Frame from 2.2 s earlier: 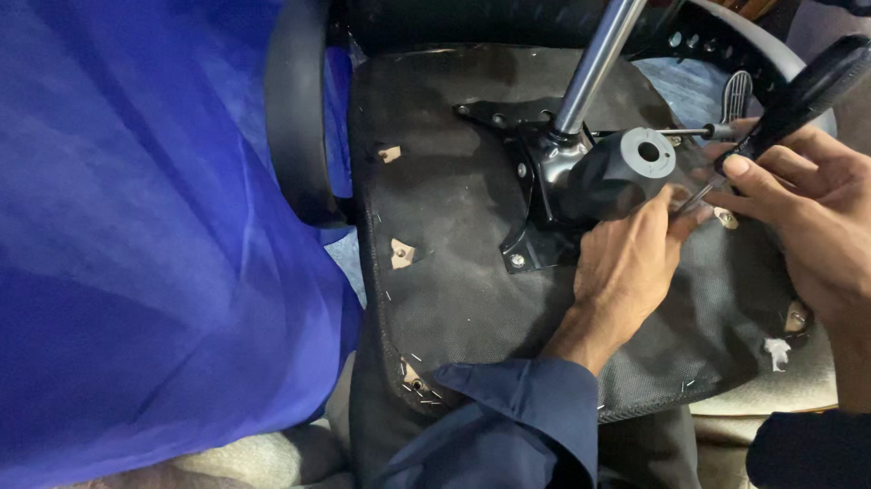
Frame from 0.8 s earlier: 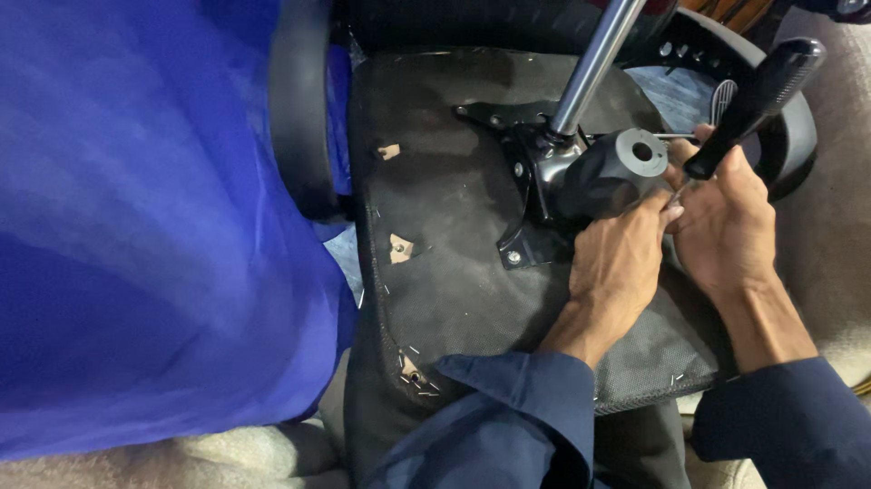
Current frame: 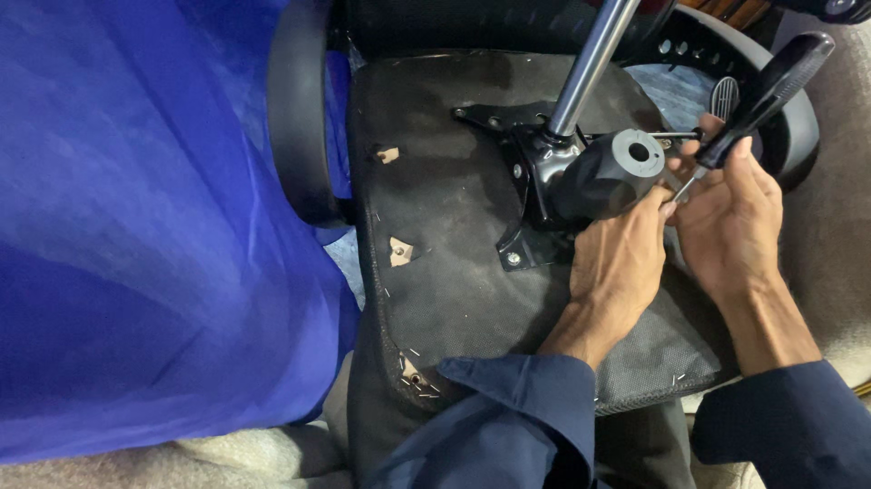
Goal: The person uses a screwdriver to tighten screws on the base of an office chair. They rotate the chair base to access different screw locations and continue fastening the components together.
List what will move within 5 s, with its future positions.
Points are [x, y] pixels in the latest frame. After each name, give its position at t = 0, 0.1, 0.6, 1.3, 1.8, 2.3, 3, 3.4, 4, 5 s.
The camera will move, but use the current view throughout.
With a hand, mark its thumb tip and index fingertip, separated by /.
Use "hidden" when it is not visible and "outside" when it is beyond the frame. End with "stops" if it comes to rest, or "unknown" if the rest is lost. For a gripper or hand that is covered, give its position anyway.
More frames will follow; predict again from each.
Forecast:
black-handled screwdriver: [735, 132] [742, 129] [726, 130] [743, 132] [735, 127] [730, 128] [733, 136] [745, 135] [736, 133] [753, 144]
right hand: [746, 144]/[708, 127] [727, 151]/[714, 146] [734, 144]/[703, 142] [733, 150]/[711, 158] [742, 144]/[712, 165] [726, 147]/[708, 156] [771, 150]/[704, 146] [754, 144]/[718, 150] [769, 151]/[705, 147] [784, 151]/[714, 138]

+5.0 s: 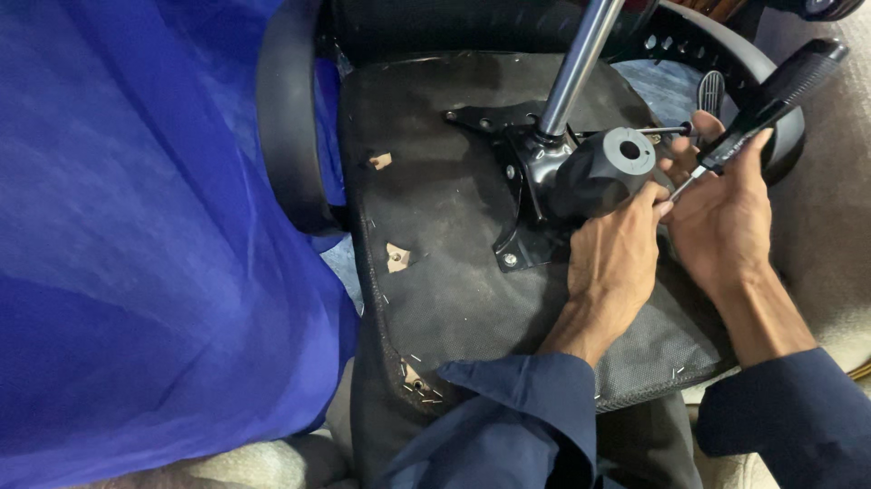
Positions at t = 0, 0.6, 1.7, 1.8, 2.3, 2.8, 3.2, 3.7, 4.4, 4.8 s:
black-handled screwdriver: [739, 133] [735, 130] [731, 126] [734, 128] [738, 129] [732, 129] [723, 128] stops
left hand: [669, 203]/[662, 201] [669, 207]/[661, 200] [676, 201]/[650, 187] [668, 203]/[650, 192] [669, 204]/[651, 192] [672, 203]/[648, 194] [673, 205]/[645, 183] [671, 207]/[650, 188] [667, 206]/[658, 194] [672, 205]/[657, 187]
right hand: [770, 139]/[701, 130] [764, 137]/[709, 128] [742, 137]/[712, 151] [744, 139]/[711, 145] [745, 135]/[715, 145] [736, 139]/[716, 147] [716, 142]/[704, 129] [724, 136]/[706, 144] [726, 141]/[702, 129] [715, 144]/[700, 146]

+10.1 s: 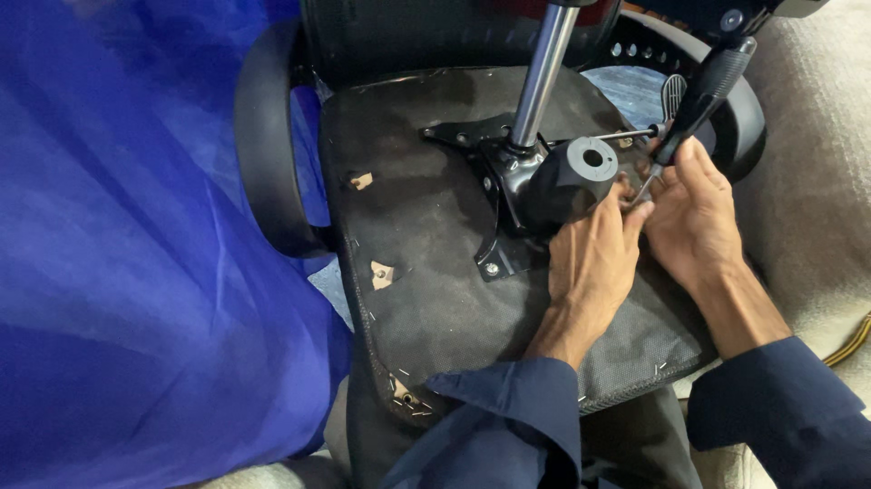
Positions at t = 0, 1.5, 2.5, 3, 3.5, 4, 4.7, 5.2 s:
black-handled screwdriver: [679, 132] [678, 132] [694, 133] [701, 134] [704, 135] [711, 138] [689, 130] [691, 129]
left hand: [648, 202]/[627, 190] [646, 205]/[622, 186] [640, 205]/[637, 204] [636, 207]/[639, 204] [648, 201]/[645, 208] [650, 203]/[646, 206] [645, 201]/[643, 198] [643, 197]/[639, 195]
right hand: [691, 140]/[663, 142] [687, 139]/[665, 136] [697, 145]/[683, 120] [713, 133]/[696, 113] [682, 148]/[678, 128] [680, 159]/[681, 131] [697, 153]/[677, 122] [699, 144]/[681, 120]

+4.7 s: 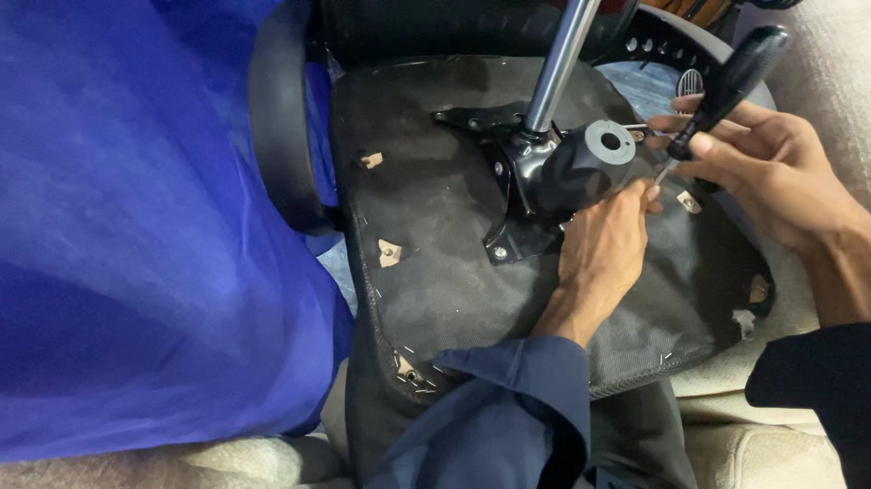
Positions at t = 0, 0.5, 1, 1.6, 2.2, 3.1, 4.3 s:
black-handled screwdriver: [698, 125] [700, 124] [702, 124] [702, 124] [706, 130] [731, 128] [703, 124]
right hand: [706, 147]/[687, 117] [709, 139]/[691, 115] [717, 140]/[698, 107] [710, 141]/[694, 116] [701, 147]/[695, 108] [724, 138]/[710, 121] [718, 123]/[699, 113]

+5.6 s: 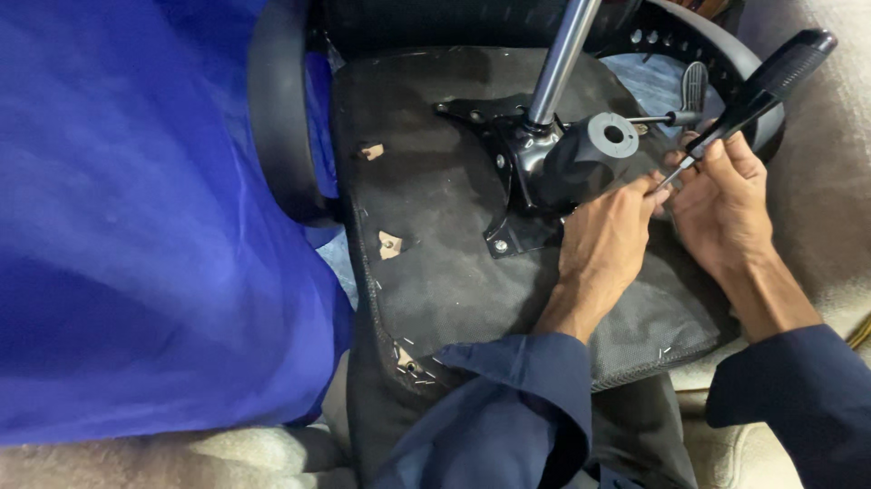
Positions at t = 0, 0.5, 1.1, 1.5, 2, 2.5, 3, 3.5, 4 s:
black-handled screwdriver: [728, 121] [714, 126] [716, 122] [702, 115] [702, 117] [700, 120] [701, 116] [683, 108] [685, 106]
left hand: [660, 192]/[655, 188] [658, 195]/[638, 194] [662, 190]/[644, 183] [653, 185]/[641, 176] [658, 183]/[644, 180] [645, 190]/[639, 195] [646, 190]/[637, 193] [643, 184]/[634, 188] [642, 184]/[642, 176]
right hand: [719, 138]/[705, 143] [702, 144]/[695, 138] [700, 137]/[696, 131] [706, 133]/[690, 129] [717, 127]/[688, 114] [715, 132]/[684, 118] [710, 129]/[683, 112] [717, 130]/[675, 122] [724, 109]/[671, 110]

